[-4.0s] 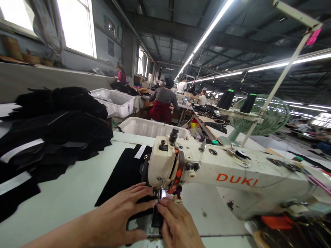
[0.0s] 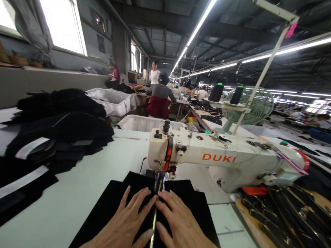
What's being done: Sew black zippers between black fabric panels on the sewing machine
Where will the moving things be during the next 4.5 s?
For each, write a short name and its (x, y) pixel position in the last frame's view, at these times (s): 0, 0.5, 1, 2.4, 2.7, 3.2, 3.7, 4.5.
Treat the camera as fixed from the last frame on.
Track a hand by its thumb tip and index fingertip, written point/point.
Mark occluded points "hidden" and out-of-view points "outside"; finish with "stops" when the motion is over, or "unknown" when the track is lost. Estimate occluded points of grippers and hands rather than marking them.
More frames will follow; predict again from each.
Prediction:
black fabric panel: (188, 214) (185, 203) (186, 201) (187, 198) (187, 198) (187, 197) (187, 197) (186, 189)
black fabric panel: (119, 210) (121, 200) (122, 198) (127, 191) (127, 191) (126, 192) (126, 192) (127, 189)
black zipper with gold teeth: (155, 219) (154, 210) (155, 207) (156, 199) (156, 199) (156, 200) (155, 200) (157, 194)
left hand: (149, 224)/(159, 198) (148, 201)/(157, 185) (146, 201)/(156, 188) (145, 211)/(160, 192) (147, 213)/(161, 192) (146, 211)/(158, 190) (148, 213)/(159, 193) (151, 202)/(159, 183)
right hand: (159, 224)/(154, 200) (157, 210)/(155, 191) (157, 211)/(152, 195) (163, 207)/(156, 195) (162, 207)/(156, 195) (164, 206)/(155, 193) (161, 207)/(156, 194) (163, 193)/(157, 183)

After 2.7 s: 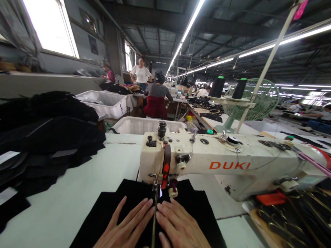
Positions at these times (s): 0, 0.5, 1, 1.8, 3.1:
black fabric panel: (192, 215) (193, 215) (193, 215) (191, 208) (202, 246)
black fabric panel: (116, 215) (116, 215) (116, 215) (117, 211) outside
black zipper with gold teeth: (154, 220) (154, 222) (154, 222) (156, 215) (154, 247)
left hand: (144, 240)/(160, 213) (142, 237)/(157, 209) (145, 241)/(158, 212) (148, 225)/(157, 199) outside
right hand: (163, 230)/(154, 214) (165, 228)/(154, 213) (162, 230)/(154, 213) (163, 216)/(155, 202) outside

